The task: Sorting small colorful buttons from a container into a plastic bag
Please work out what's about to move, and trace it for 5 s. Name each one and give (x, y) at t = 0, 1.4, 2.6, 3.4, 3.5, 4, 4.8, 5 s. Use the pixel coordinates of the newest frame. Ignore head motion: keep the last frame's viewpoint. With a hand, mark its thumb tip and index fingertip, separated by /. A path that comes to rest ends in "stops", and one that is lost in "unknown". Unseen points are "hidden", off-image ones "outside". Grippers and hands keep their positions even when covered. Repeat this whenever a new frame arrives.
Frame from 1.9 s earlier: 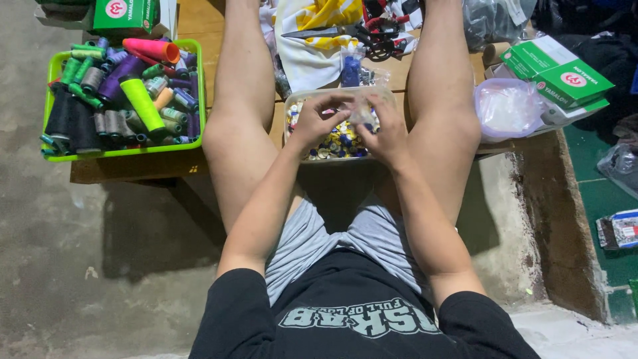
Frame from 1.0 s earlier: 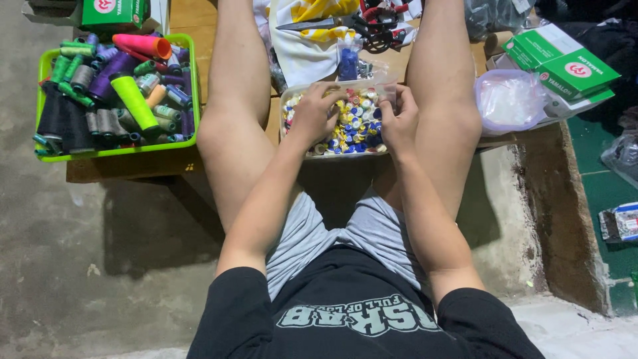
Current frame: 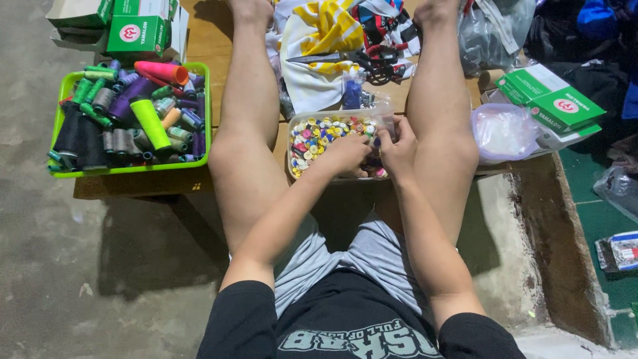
small clear plastic bag: (387, 125) (387, 128) (364, 150) (386, 132) (386, 132) (387, 133) (377, 133) (371, 135)
left hand: (366, 177)/(365, 156) (343, 146)/(356, 136) (366, 178)/(380, 125) (340, 124)/(346, 125) (347, 129)/(347, 118) (354, 154)/(359, 144) (348, 122)/(346, 114) (347, 120)/(347, 114)
right hand: (380, 128)/(382, 122) (377, 128)/(380, 122) (341, 160)/(345, 159) (369, 134)/(378, 131) (368, 134)/(378, 131) (370, 134)/(378, 129) (353, 138)/(368, 118) (353, 141)/(363, 126)

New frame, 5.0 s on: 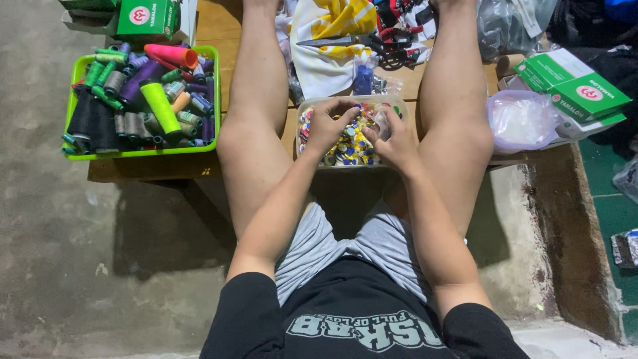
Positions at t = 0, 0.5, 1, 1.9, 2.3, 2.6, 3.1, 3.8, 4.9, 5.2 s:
small clear plastic bag: (382, 123) (379, 122) (379, 122) (384, 124) (384, 125) (384, 127) (387, 121) (368, 125) (372, 128) (374, 130)
left hand: (358, 107)/(358, 100) (357, 111)/(360, 104) (358, 114)/(361, 109) (366, 122)/(367, 118) (367, 122)/(369, 118) (369, 125)/(373, 120) (364, 114)/(365, 107) (362, 113)/(363, 108) (369, 116)/(370, 118) (370, 121)/(370, 119)
right hand: (363, 128)/(374, 113) (357, 128)/(374, 110) (359, 127)/(371, 113) (370, 124)/(370, 121) (367, 128)/(369, 129) (368, 128)/(368, 129) (362, 129)/(382, 106) (353, 135)/(370, 112) (359, 133)/(362, 118) (362, 138)/(367, 113)

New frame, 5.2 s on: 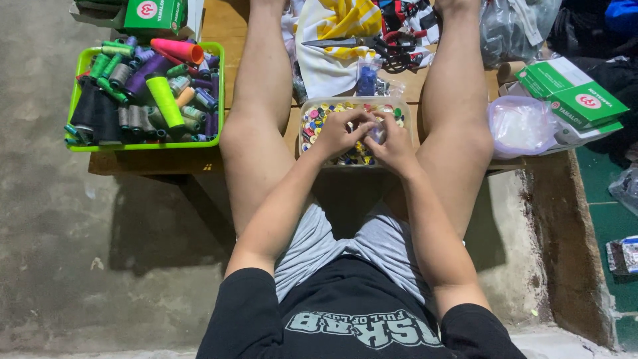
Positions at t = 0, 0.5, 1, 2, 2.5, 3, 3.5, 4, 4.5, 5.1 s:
small clear plastic bag: (377, 131) (399, 118) (411, 116) (390, 122) (388, 123) (382, 122) (376, 125) (379, 126) (381, 127) (385, 126)
left hand: (374, 122)/(375, 119) (371, 115)/(368, 105) (370, 134)/(375, 127) (365, 111)/(365, 104) (362, 108)/(362, 103) (365, 110)/(365, 103) (369, 113)/(371, 107) (373, 117)/(375, 115) (375, 118)/(374, 117) (379, 123)/(381, 116)
right hand: (365, 138)/(371, 114) (389, 111)/(392, 108) (401, 105)/(403, 106) (379, 119)/(381, 115) (371, 120)/(376, 115) (370, 125)/(379, 109) (365, 130)/(372, 112) (371, 126)/(373, 114) stops

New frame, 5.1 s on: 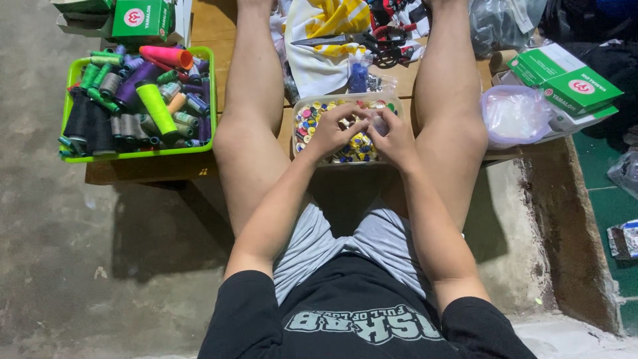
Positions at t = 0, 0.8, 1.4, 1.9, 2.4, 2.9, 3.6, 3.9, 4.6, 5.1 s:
left hand: (370, 120)/(372, 113) (364, 142)/(366, 137) (351, 124)/(357, 117) (346, 117)/(358, 108) (367, 142)/(366, 135) (363, 128)/(363, 123) (356, 109)/(359, 102) (359, 109)/(361, 101) (362, 115)/(363, 106) (362, 107)/(363, 109)
right hand: (365, 126)/(367, 114) (373, 115)/(379, 115) (372, 114)/(380, 114) (372, 114)/(380, 114) (371, 116)/(378, 113) (370, 116)/(377, 115) (369, 116)/(375, 114) (359, 123)/(370, 110) (359, 134)/(365, 115) (364, 132)/(366, 118)

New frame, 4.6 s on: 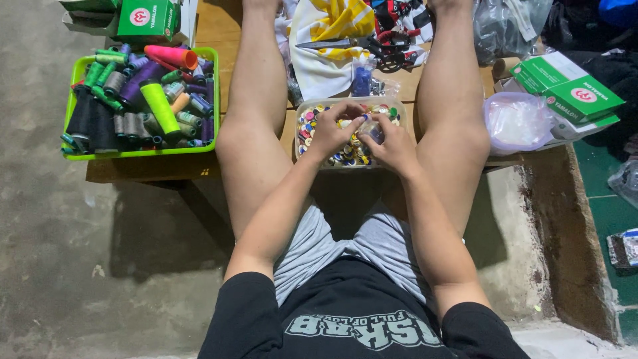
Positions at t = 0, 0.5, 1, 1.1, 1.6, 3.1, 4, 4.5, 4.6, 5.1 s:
small clear plastic bag: (370, 129) (370, 126) (376, 124) (376, 122) (378, 124) (372, 132) (381, 123) stops
left hand: (365, 118)/(367, 109) (366, 110)/(366, 112) (340, 98)/(335, 131) (349, 107)/(345, 117) (352, 132)/(349, 128) (369, 126)/(366, 123) (351, 137)/(351, 126) (348, 125)/(354, 121) (347, 124)/(352, 120) (349, 123)/(352, 113)

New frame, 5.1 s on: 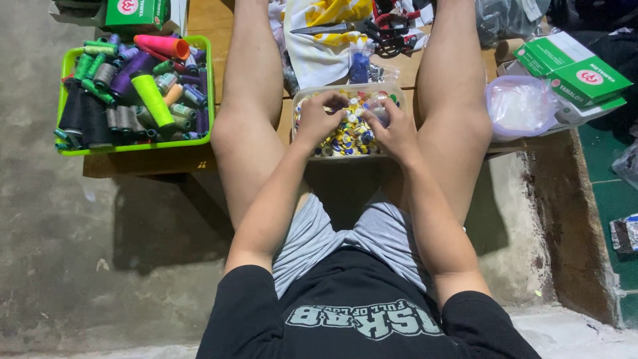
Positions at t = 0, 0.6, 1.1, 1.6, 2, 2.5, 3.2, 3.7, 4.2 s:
small clear plastic bag: (376, 111) (372, 116) (363, 114) (364, 116) (365, 114) (377, 109) (377, 110) (388, 108) (372, 113)
left hand: (345, 111)/(348, 101) (348, 104)/(349, 88) (353, 107)/(355, 99) (351, 105)/(364, 104) (351, 102)/(362, 101) (337, 105)/(344, 97) (343, 109)/(343, 101) (345, 107)/(344, 102) (354, 99)/(355, 97)
right hand: (361, 113)/(370, 106) (357, 127)/(367, 103) (357, 124)/(363, 107) (356, 123)/(360, 108) (359, 123)/(361, 108) (363, 112)/(371, 106) (361, 112)/(370, 105) (395, 93)/(375, 100) (361, 120)/(371, 105)

